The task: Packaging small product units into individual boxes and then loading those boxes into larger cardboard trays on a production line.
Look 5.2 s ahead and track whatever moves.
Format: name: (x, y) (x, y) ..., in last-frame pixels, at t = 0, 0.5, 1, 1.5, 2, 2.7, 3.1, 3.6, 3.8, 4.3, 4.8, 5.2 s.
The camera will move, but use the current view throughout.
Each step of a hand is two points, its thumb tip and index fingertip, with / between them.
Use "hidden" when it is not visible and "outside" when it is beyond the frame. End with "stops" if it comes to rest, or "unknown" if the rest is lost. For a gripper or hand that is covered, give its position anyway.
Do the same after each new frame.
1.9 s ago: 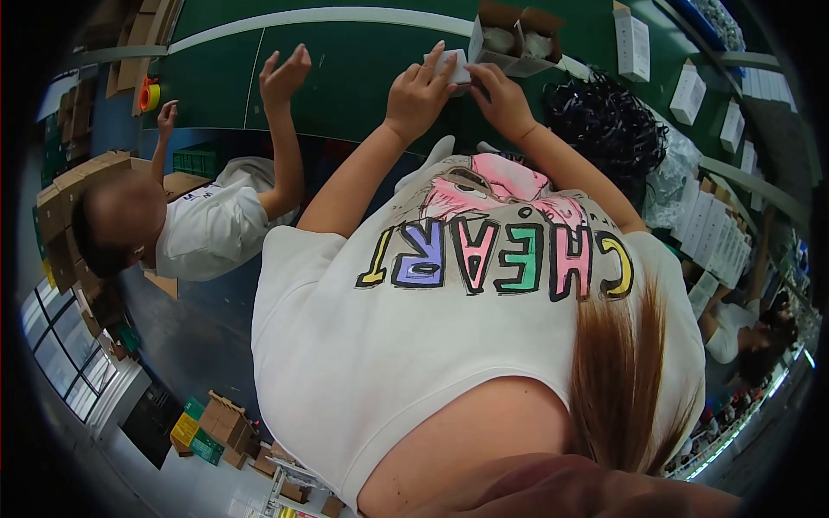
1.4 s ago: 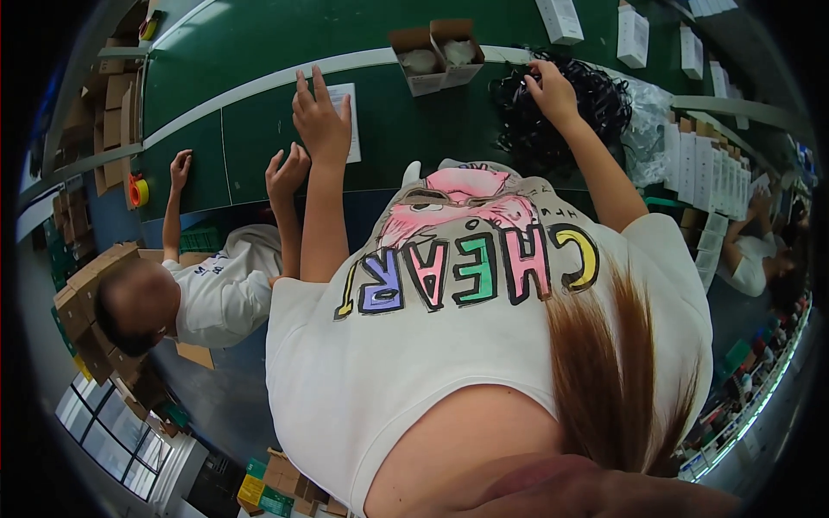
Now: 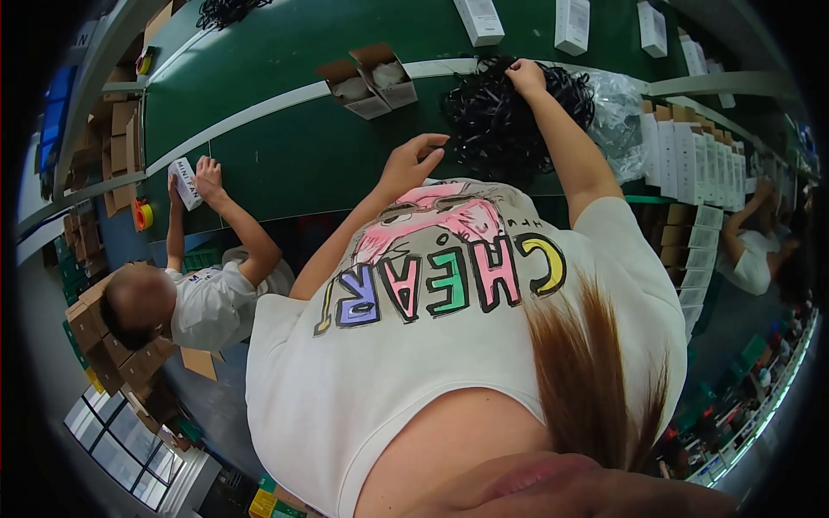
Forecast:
white mini fan box: (352, 89) (352, 89) (352, 89) (352, 89) (352, 89) (352, 89) (352, 89) (352, 89) (377, 119) (378, 103) (262, 136) (190, 157)
black lanyard: (510, 70) (632, 52) (572, 47) (472, 116) (502, 95) (443, 133) (434, 165) (391, 113) (383, 113) hidden hidden hidden
coiled white cable: hidden hidden hidden (607, 107) (625, 111) (431, 128) (447, 154) (377, 118) (371, 118) hidden hidden hidden
black lanyard: hidden hidden hidden hidden hidden hidden hidden hidden hidden hidden (512, 80) (539, 50)
left hand: (438, 155)/(444, 141) (455, 68)/(454, 29) (525, 49)/(527, 57) (504, 116)/(489, 121) (498, 98)/(511, 77) (444, 157)/(433, 155) (430, 167)/(411, 170) (369, 108)/(345, 91) (379, 106)/(379, 88) (384, 99)/(387, 93) (243, 136)/(239, 130) (319, 53)/(304, 20)
right hand: (505, 70)/(511, 72) (719, 38)/(714, 33) unknown

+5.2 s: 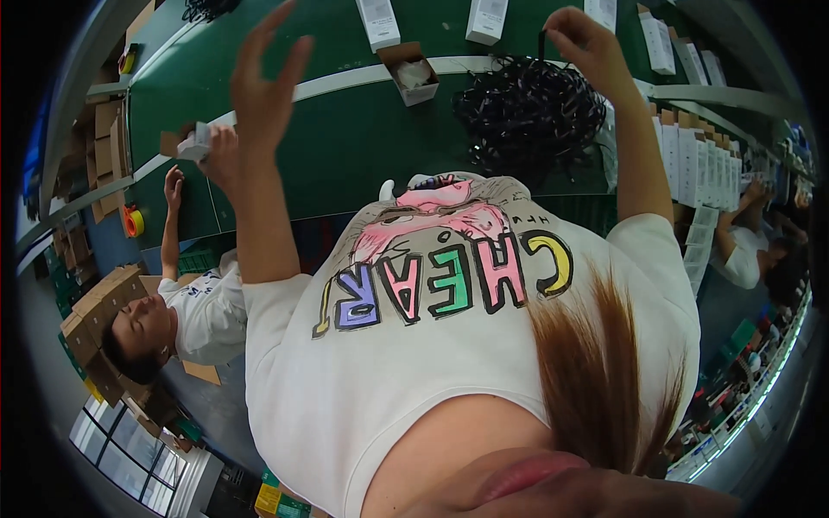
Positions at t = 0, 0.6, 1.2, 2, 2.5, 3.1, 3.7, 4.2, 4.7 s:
black lanyard: (541, 45) (590, 54) (668, 79) (543, 81) (537, 111) (493, 94) (466, 115) (475, 122) (488, 141)
coiled white cable: hidden hidden hidden hidden hidden (625, 130) (624, 126) (460, 137) (487, 126)
left hand: (308, 47)/(292, 13) (700, 56)/(679, 33) (577, 48)/(575, 21) (574, 74)/(547, 94) (519, 111)/(533, 110) (486, 105)/(504, 89) (467, 120)/(482, 98) (463, 124)/(471, 87) (470, 158)/(461, 154)
right hand: (550, 37)/(546, 33) (724, 23)/(718, 9) (697, 38)/(682, 4) (615, 103)/(615, 95) (606, 119)/(609, 118) (622, 130)/(621, 128) (620, 125)/(616, 124) (487, 141)/(473, 115) (500, 132)/(496, 119)

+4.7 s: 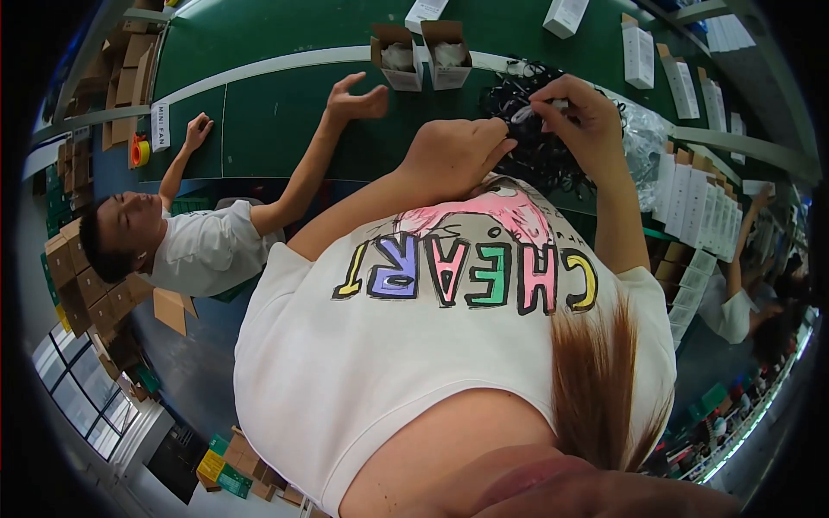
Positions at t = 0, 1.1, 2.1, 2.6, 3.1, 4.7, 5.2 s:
white mini fan box: (425, 13) (425, 13) (393, 82) (379, 77) (376, 63) (180, 114) (180, 114)
black lanyard: (523, 128) (496, 151) (384, 71) hidden hidden hidden hidden
coiled white cable: (526, 114) (513, 144) (377, 74) hidden hidden hidden hidden
left hand: (503, 141)/(494, 136) (491, 146)/(479, 149) (384, 53)/(386, 37) (391, 55)/(400, 48) (388, 49)/(396, 42) (581, 21)/(579, 20) outside
right hand: (536, 123)/(535, 110) (504, 149)/(499, 140) (409, 73)/(401, 57) (416, 66)/(410, 61) (426, 72)/(413, 68) (619, 63)/(608, 53) unknown

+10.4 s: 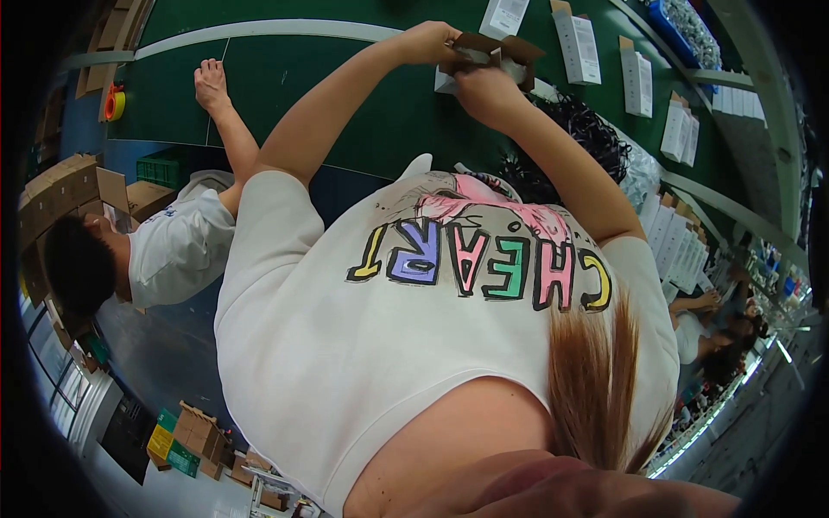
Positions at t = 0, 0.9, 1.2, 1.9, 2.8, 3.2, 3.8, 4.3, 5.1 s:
white mini fan box: (518, 65) (518, 65) (518, 65) (518, 65) (518, 65) (518, 65) (508, 70) (501, 29) (591, 55)
white mini fan box: (464, 61) (260, 12) (225, 8) stops
white mini fan box: outside outside outside outside outside (312, 9) (294, 31) (299, 30) outside
white mini fan box: (504, 13) (504, 13) (504, 13) (504, 13) outside (343, 14) (331, 29) (335, 27) (515, 13)
white mini fan box: (576, 45) (576, 45) (576, 45) (576, 45) outside (379, 32) (389, 25) stops
white mini fan box: (636, 80) (636, 80) (619, 50) (546, 42) outside (419, 33) stops
white mini fan box: (675, 129) (675, 129) (675, 129) (653, 101) outside (472, 9) (491, 24) stops
left hand: (461, 58)/(460, 58) (234, 6)/(221, 1) outside outside outside (348, 50)/(307, 47) (342, 62)/(303, 56) (337, 63)/(303, 57) (394, 83)/(372, 46)
right hand: (466, 82)/(467, 73) (632, 83)/(647, 82) (607, 55)/(622, 57) (645, 97)/(656, 107) (494, 6)/outside (474, 64)/(456, 32) (504, 103)/(507, 62) (489, 60)/(493, 25) (629, 94)/(624, 89)

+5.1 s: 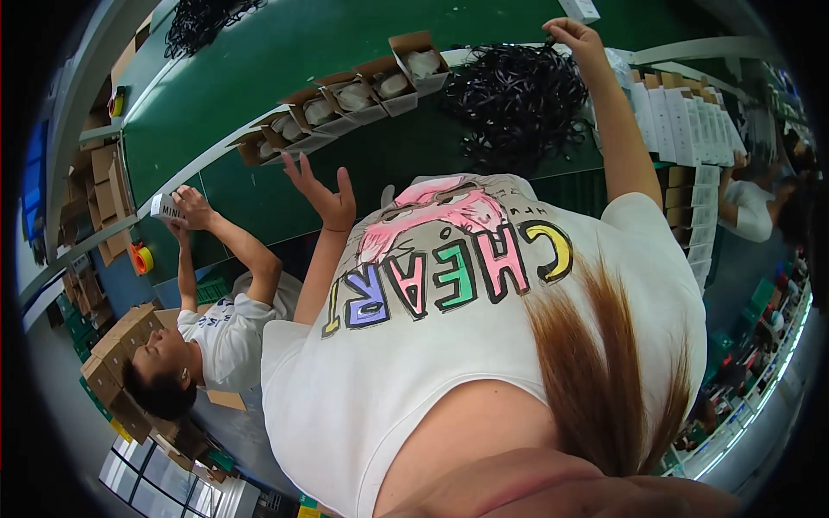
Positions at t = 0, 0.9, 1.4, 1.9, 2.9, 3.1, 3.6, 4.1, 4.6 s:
white mini fan box: (258, 146) (258, 146) (258, 146) (258, 146) (258, 146) (258, 146) (258, 146) (258, 146) (273, 175)
black lanyard: (549, 43) (506, 30) (431, 18) (562, 12) (473, 71) (473, 67) (416, 138) (394, 177) (282, 175)
coiled white cable: hidden hidden hidden hidden (556, 72) (475, 79) (434, 131) (386, 188) (278, 187)
left hand: (341, 168)/(302, 155) (103, 98)/(168, 98) (273, 84)/(275, 77) (468, 2)/(478, 26) (475, 84)/(485, 62) (465, 65)/(474, 43) (418, 131)/(414, 141) (386, 183)/(394, 180) (284, 152)/(280, 135)

